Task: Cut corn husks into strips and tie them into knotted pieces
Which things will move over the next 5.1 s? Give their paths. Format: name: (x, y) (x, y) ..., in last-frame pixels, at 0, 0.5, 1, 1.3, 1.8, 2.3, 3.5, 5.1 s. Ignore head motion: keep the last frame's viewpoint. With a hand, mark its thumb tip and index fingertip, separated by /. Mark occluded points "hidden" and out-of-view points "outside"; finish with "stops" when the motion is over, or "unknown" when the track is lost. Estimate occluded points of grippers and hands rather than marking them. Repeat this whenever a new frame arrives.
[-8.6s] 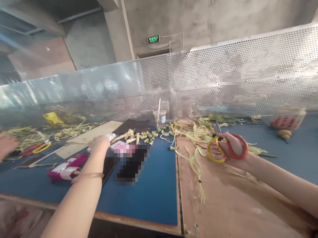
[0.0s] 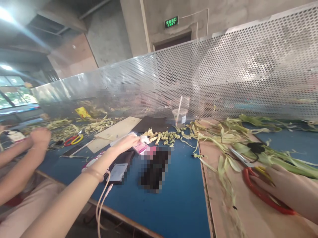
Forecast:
red and yellow handled scissors: hidden (257, 177) (261, 175) (273, 181) stops
white earbud case: (144, 139) (145, 138) (180, 143) (213, 155) (206, 162) (207, 167) (210, 164) (210, 164)
left hand: (139, 142)/(138, 144) (147, 142)/(147, 136) (174, 145)/(176, 145) (205, 159)/(209, 146) (207, 154)/(208, 156) (206, 163)/(202, 163) (199, 144)/(199, 149) unknown

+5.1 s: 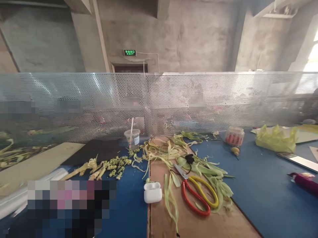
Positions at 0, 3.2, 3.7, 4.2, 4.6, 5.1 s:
white earbud case: (153, 193) (153, 193) (155, 191) (233, 175) (249, 187) (276, 207)
tied bunch of corn husk strips: (170, 198) (170, 198) (170, 198) (170, 198) (170, 198) (175, 203)

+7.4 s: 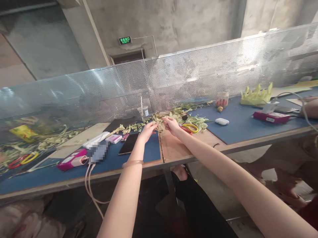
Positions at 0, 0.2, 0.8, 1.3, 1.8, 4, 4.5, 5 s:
right hand: (162, 119)/(166, 122) (160, 121)/(163, 123) (160, 121)/(162, 123) (162, 125)/(159, 119) (159, 125)/(158, 122) (161, 125)/(159, 121) stops

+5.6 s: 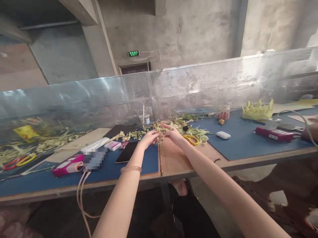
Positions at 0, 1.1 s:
right hand: (163, 133)/(161, 124) (171, 121)/(184, 118)

